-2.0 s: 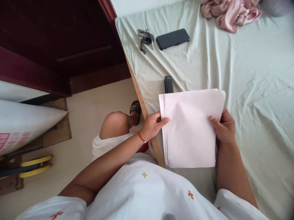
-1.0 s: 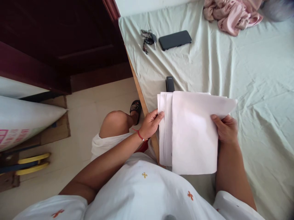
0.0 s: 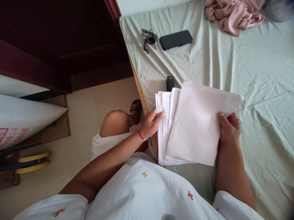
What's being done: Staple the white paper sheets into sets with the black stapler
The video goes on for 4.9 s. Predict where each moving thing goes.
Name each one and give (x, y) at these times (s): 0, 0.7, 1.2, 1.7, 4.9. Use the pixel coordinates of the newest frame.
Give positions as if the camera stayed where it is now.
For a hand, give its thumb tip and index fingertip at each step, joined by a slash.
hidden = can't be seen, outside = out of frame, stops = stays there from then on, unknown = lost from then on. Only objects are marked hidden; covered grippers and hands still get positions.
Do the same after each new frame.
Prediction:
stack of white paper sheets: (193, 125) (195, 128) (195, 130) (192, 131) (191, 121)
left hand: (165, 112)/(168, 112) (166, 111)/(168, 112) (169, 115)/(168, 111) (167, 114)/(168, 112) (100, 134)/(143, 122)
right hand: (219, 113)/(221, 111) (215, 114)/(217, 110) (214, 114)/(216, 113) (215, 114)/(219, 117) (205, 122)/(208, 122)

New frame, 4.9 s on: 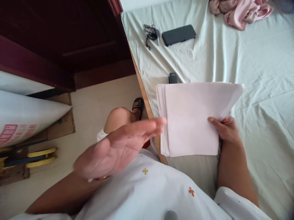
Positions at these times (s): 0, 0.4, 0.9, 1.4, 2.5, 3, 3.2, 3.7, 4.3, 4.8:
stack of white paper sheets: (193, 119) (193, 119) (193, 119) (194, 119) (183, 121) (202, 99) (203, 105) (202, 98) (212, 105) (190, 110)
left hand: (105, 128)/(146, 118) (128, 111)/(154, 110) (147, 99)/(143, 88) (147, 115)/(148, 108) (159, 103)/(155, 111) (158, 104)/(158, 100) (158, 106)/(158, 94) (163, 106)/(164, 97) (167, 107)/(161, 110) (164, 103)/(159, 111)

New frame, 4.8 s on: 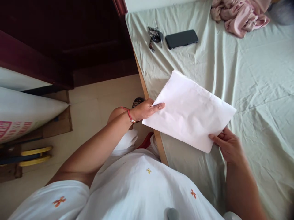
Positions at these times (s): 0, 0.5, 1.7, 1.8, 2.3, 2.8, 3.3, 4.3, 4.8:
stack of white paper sheets: (191, 112) (205, 128) (197, 129) (196, 129) (198, 130) (198, 130) (197, 131) (210, 121) (193, 125)
left hand: (167, 105)/(161, 112) (193, 120)/(165, 114) (169, 98)/(171, 88) (169, 98)/(173, 87) (167, 95)/(177, 89) (172, 95)/(177, 89) (175, 96)/(177, 90) (175, 98)/(177, 94) (172, 112)/(162, 120)
right hand: (208, 135)/(211, 126) (223, 127)/(231, 132) (211, 115)/(213, 121) (211, 116)/(214, 121) (214, 116)/(213, 119) (213, 117)/(214, 122) (213, 117)/(214, 122) (230, 117)/(227, 119) (210, 118)/(209, 120)

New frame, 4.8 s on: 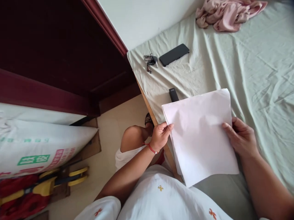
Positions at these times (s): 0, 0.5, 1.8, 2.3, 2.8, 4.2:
stack of white paper sheets: (202, 134) (203, 138) (203, 137) (205, 139) (204, 135) (204, 135)
left hand: (175, 124)/(169, 133) (169, 121)/(169, 117) (170, 121)/(169, 122) (171, 122)/(170, 121) (169, 121)/(169, 120) (173, 123)/(169, 120)
right hand: (221, 124)/(222, 125) (218, 125)/(215, 125) (221, 123)/(218, 119) (219, 124)/(217, 121) unknown

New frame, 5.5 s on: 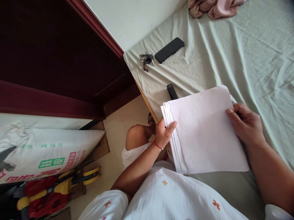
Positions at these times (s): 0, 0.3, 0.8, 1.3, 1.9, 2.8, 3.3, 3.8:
left hand: (177, 121)/(175, 119) (178, 121)/(175, 118) (178, 121)/(175, 120) (171, 119)/(172, 125) (174, 120)/(174, 123) (170, 119)/(165, 129) (168, 118)/(170, 124) (169, 118)/(171, 125)
right hand: (225, 110)/(227, 115) (225, 110)/(228, 116) (221, 112)/(224, 106) (220, 113)/(220, 110) stops

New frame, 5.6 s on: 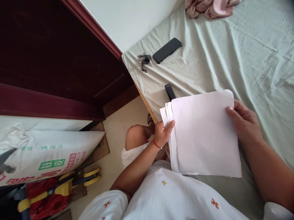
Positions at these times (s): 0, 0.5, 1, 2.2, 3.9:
stack of white paper sheets: (203, 133) (203, 133) (202, 134) hidden (208, 108)

